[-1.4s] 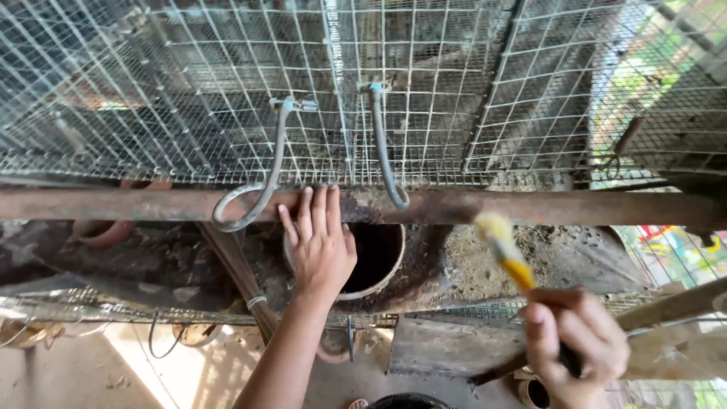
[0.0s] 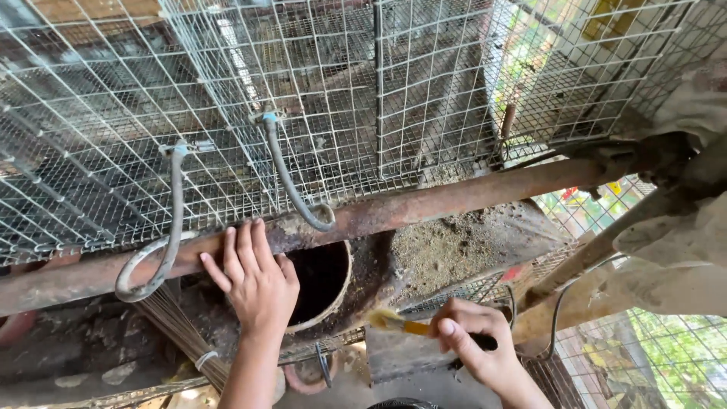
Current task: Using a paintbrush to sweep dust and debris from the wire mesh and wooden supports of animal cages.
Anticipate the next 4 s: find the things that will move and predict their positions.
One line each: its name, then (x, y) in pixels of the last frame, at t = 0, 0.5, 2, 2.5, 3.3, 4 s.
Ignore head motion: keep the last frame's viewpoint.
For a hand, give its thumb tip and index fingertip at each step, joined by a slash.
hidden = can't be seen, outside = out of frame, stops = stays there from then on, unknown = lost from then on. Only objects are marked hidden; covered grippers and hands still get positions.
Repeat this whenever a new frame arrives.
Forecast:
yellow-handled paintbrush: (417, 327) (482, 308) (478, 341) (484, 382) (524, 278) (520, 242)
left hand: (277, 256)/(257, 224) (279, 256)/(258, 225) (276, 252)/(255, 221) (276, 254)/(256, 225) (288, 241)/(261, 223) (290, 244)/(258, 226)
right hand: (450, 316)/(449, 344) (517, 293)/(502, 327) (502, 326)/(494, 359) (506, 373)/(492, 402) (550, 267)/(535, 287) (542, 233)/(528, 241)

